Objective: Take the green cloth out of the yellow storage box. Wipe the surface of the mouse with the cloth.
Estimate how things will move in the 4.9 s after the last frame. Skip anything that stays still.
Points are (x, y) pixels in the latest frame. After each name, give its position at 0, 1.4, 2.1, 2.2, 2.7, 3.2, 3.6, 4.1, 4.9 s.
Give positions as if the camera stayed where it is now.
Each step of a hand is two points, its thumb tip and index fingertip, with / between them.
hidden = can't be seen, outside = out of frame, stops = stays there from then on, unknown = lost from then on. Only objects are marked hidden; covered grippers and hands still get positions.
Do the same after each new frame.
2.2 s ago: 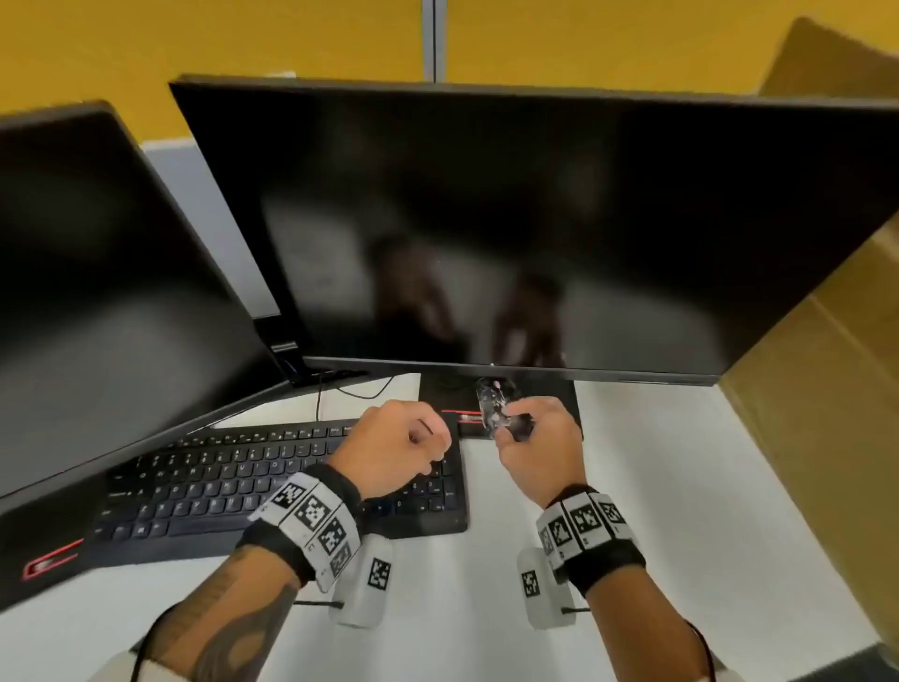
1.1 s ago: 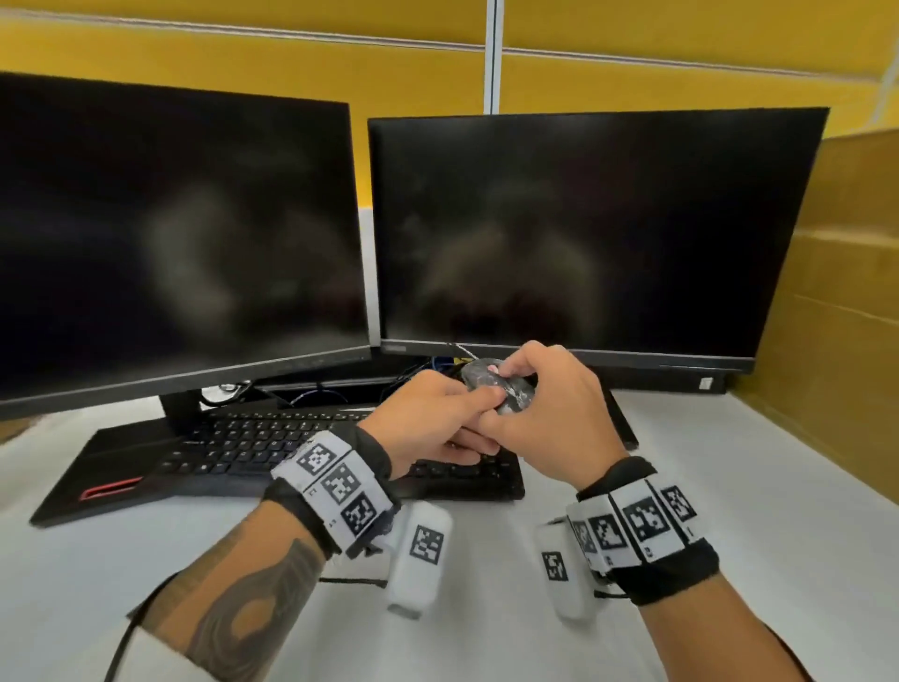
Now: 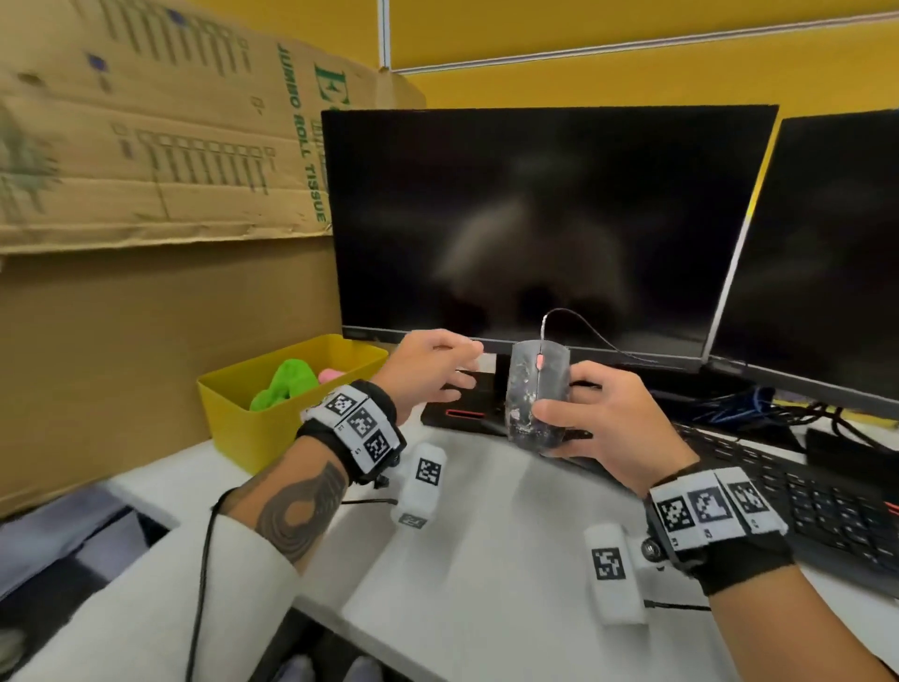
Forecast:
dark gray wired mouse with red wheel: (538, 394) (514, 396) (647, 355) (639, 365) (627, 386) (614, 395) (619, 395) (643, 387) (622, 393)
green cloth: (287, 382) (344, 317) (572, 459) (579, 460) (580, 451) (580, 459) (574, 458) (534, 436) (535, 435)
left hand: (479, 343)/(481, 350) (357, 244)/(365, 229) (584, 319)/(539, 364) (589, 327)/(545, 374) (557, 323)/(592, 347) (599, 344)/(604, 362) (560, 337)/(581, 351) (547, 319)/(541, 352) (562, 344)/(546, 345)
right hand: (533, 411)/(541, 391) (514, 413)/(518, 385) (651, 367)/(647, 344) (645, 378)/(638, 356) (625, 398)/(627, 379) (607, 415)/(599, 379) (624, 412)/(612, 379) (651, 402)/(634, 366) (630, 414)/(613, 376)

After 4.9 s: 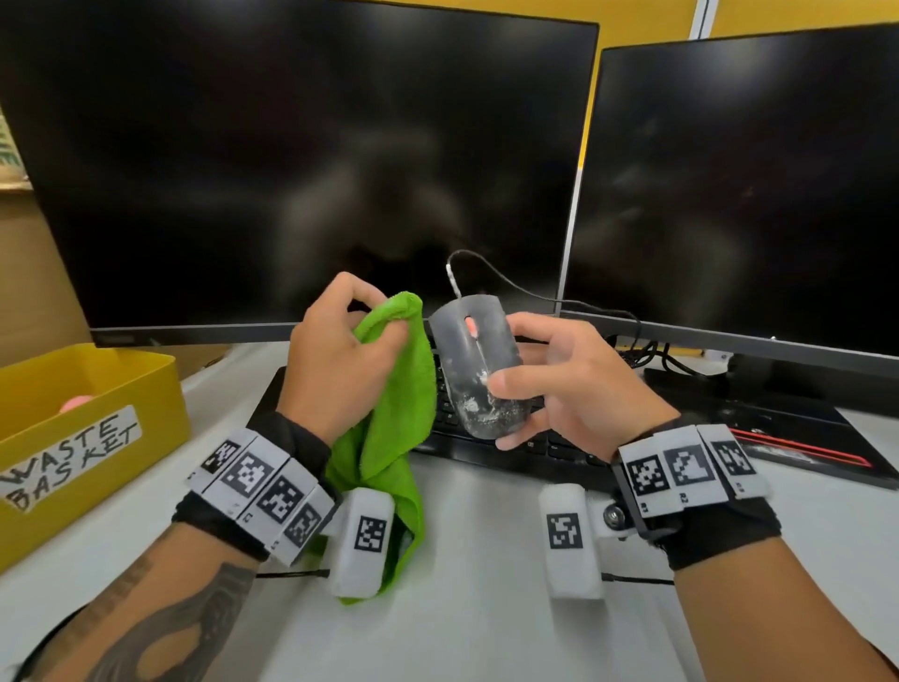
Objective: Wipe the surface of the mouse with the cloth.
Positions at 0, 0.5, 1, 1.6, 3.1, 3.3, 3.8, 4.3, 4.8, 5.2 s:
dark gray wired mouse with red wheel: (479, 366) (478, 382) (470, 388) (474, 386) (467, 391) (479, 384) (471, 389) (472, 389) (478, 383) (471, 378)
green cloth: (385, 436) (407, 450) (401, 452) (400, 446) (403, 450) (409, 453) (403, 453) (405, 458) (406, 455) (401, 450)
left hand: (406, 315)/(386, 318) (443, 341)/(439, 341) (433, 351)/(433, 335) (409, 324)/(423, 319) (440, 341)/(431, 339) (459, 364)/(444, 347) (430, 339)/(434, 347) (452, 366)/(446, 349) (442, 354)/(454, 344) (422, 337)/(432, 325)
right hand: (490, 390)/(468, 346) (479, 404)/(463, 361) (475, 412)/(454, 367) (477, 408)/(457, 365) (467, 411)/(446, 367) (471, 403)/(452, 362) (468, 410)/(450, 366) (466, 410)/(448, 368) (470, 403)/(454, 363) (470, 398)/(451, 358)

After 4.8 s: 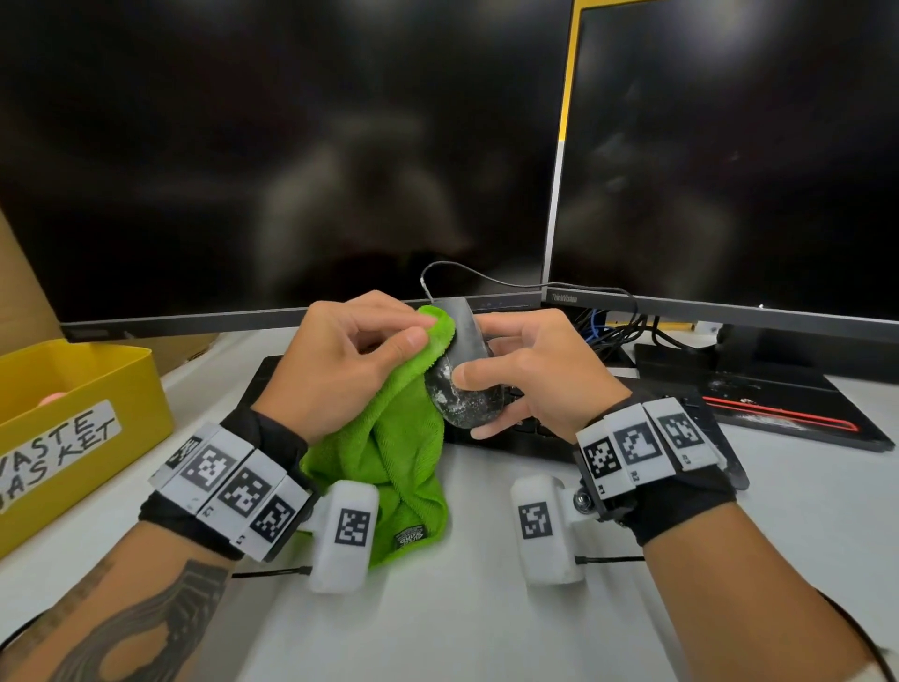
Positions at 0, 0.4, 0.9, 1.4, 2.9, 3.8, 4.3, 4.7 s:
dark gray wired mouse with red wheel: (462, 363) (454, 358) (459, 344) (467, 340) (467, 330) (456, 327) (422, 314) (425, 313)
green cloth: (391, 439) (386, 434) (393, 431) (400, 428) (404, 439) (403, 448) (410, 448) (432, 444)
left hand: (424, 334)/(436, 324) (404, 318)/(413, 305) (418, 332)/(422, 310) (428, 350)/(433, 317) (442, 360)/(444, 334) (425, 313)/(446, 335) (409, 298)/(441, 324) (403, 291)/(439, 309)
right hand: (454, 383)/(437, 344) (453, 378)/(433, 338) (460, 362)/(440, 320) (460, 359)/(442, 316) (466, 347)/(451, 307) (464, 335)/(460, 306) (474, 315)/(473, 317) (462, 347)/(461, 328)

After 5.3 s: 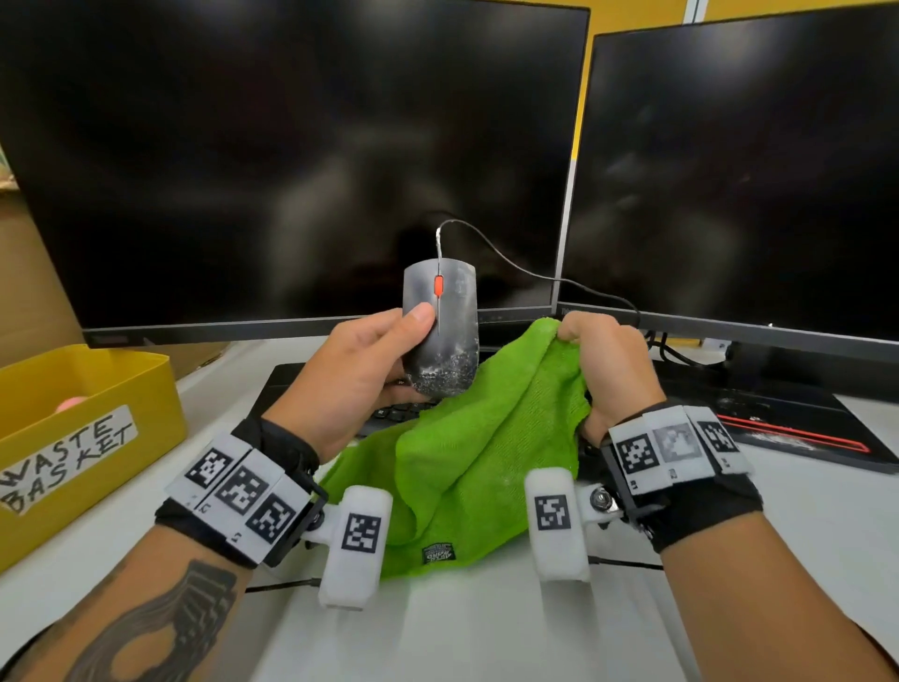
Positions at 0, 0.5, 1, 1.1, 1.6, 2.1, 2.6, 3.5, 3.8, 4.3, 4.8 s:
dark gray wired mouse with red wheel: (441, 326) (456, 357) (456, 361) (455, 360) (448, 357) (447, 350) (447, 349) (450, 358) (448, 363) (454, 372) (460, 397)
green cloth: (473, 453) (489, 434) (474, 451) (475, 451) (475, 448) (478, 446) (478, 447) (480, 443) (480, 446) (482, 441) (524, 405)
left hand: (425, 316)/(453, 337) (454, 350)/(462, 357) (464, 405)/(468, 341) (464, 406)/(469, 337) (465, 394)/(467, 319) (463, 392)/(465, 316) (456, 388)/(461, 314) (454, 405)/(471, 331) (454, 411)/(476, 340) (452, 393)/(469, 340) (458, 418)/(482, 363)
right hand: (557, 326)/(555, 328) (536, 320)/(508, 285) (496, 333)/(502, 312) (504, 328)/(509, 312) (492, 339)/(496, 313) (486, 337)/(492, 312) (491, 339)/(492, 320) (507, 315)/(502, 301) (498, 321)/(500, 309) (534, 310)/(521, 309) (595, 311)/(576, 311)

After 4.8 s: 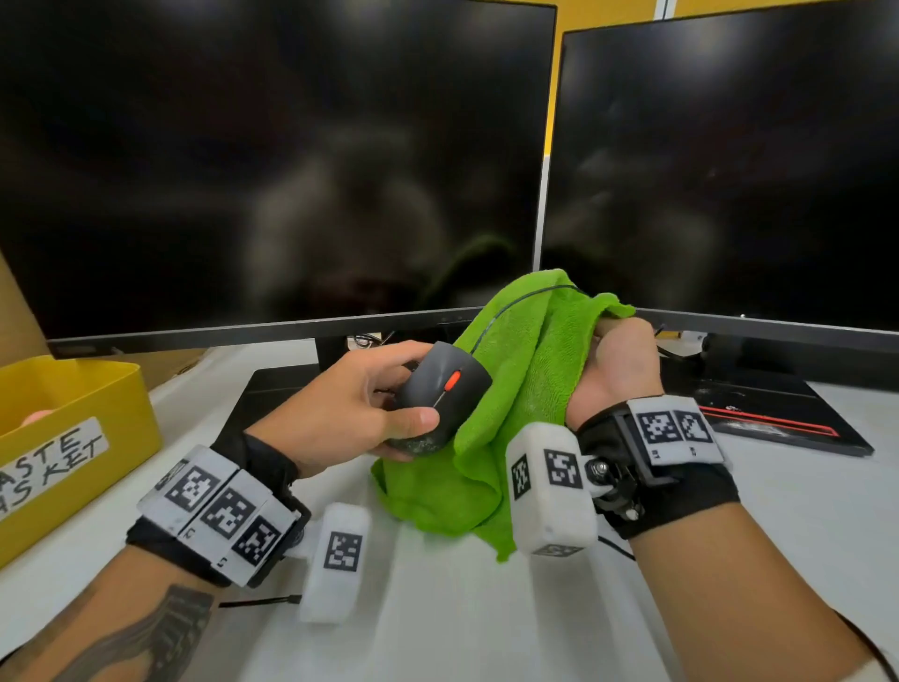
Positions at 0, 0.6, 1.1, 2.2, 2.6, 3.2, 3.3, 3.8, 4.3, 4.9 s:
dark gray wired mouse with red wheel: (437, 397) (439, 413) (441, 428) (442, 421) (442, 406) (435, 389) (437, 389) (451, 406) (432, 385) (442, 403)
green cloth: (503, 402) (516, 395) (517, 397) (513, 406) (510, 405) (485, 421) (488, 422) (521, 404) (501, 400) (514, 406)
left hand: (436, 417)/(459, 362) (441, 427)/(465, 376) (444, 430)/(474, 385) (453, 429)/(466, 377) (444, 407)/(466, 361) (446, 383)/(458, 346) (445, 391)/(457, 347) (445, 418)/(464, 362) (432, 392)/(449, 346) (445, 408)/(458, 363)
right hand: (570, 306)/(552, 307) (572, 289)/(522, 273) (571, 310)/(555, 305) (546, 307)/(517, 305) (567, 298)/(526, 303) (473, 336)/(461, 325) (485, 327)/(473, 323) (546, 320)/(533, 313) (565, 297)/(514, 294) (549, 318)/(542, 304)

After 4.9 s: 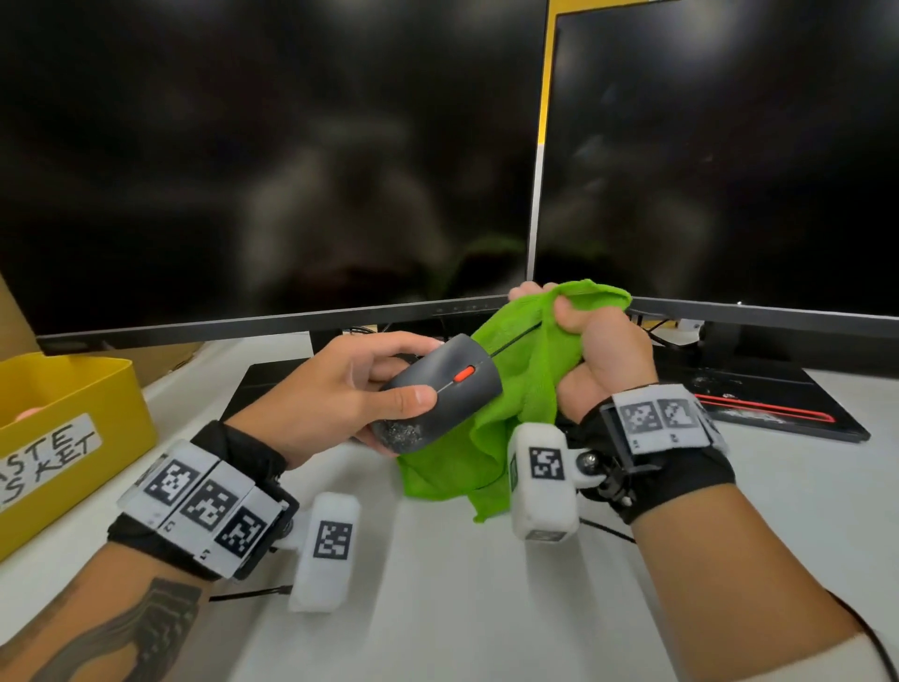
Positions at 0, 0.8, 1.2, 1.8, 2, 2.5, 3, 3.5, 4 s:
dark gray wired mouse with red wheel: (437, 394) (416, 351) (426, 355) (426, 355) (423, 348) (410, 351) (391, 356) (392, 327) (392, 319)
green cloth: (510, 397) (487, 389) (473, 397) (475, 399) (473, 400) (470, 402) (455, 411) stops
left hand: (440, 398)/(453, 354) (413, 350)/(420, 317) (437, 355)/(436, 311) (443, 376)/(432, 309) (430, 360)/(421, 311) (388, 323)/(427, 323) (394, 326)/(447, 324) (407, 338)/(436, 324) (410, 330)/(419, 298)
right hand: (544, 307)/(537, 294) (557, 294)/(490, 302) (457, 320)/(438, 318) (464, 313)/(448, 300) (467, 326)/(465, 321) (447, 347)/(454, 322) (405, 352)/(402, 352) (422, 356)/(422, 328) (422, 364)/(427, 344)

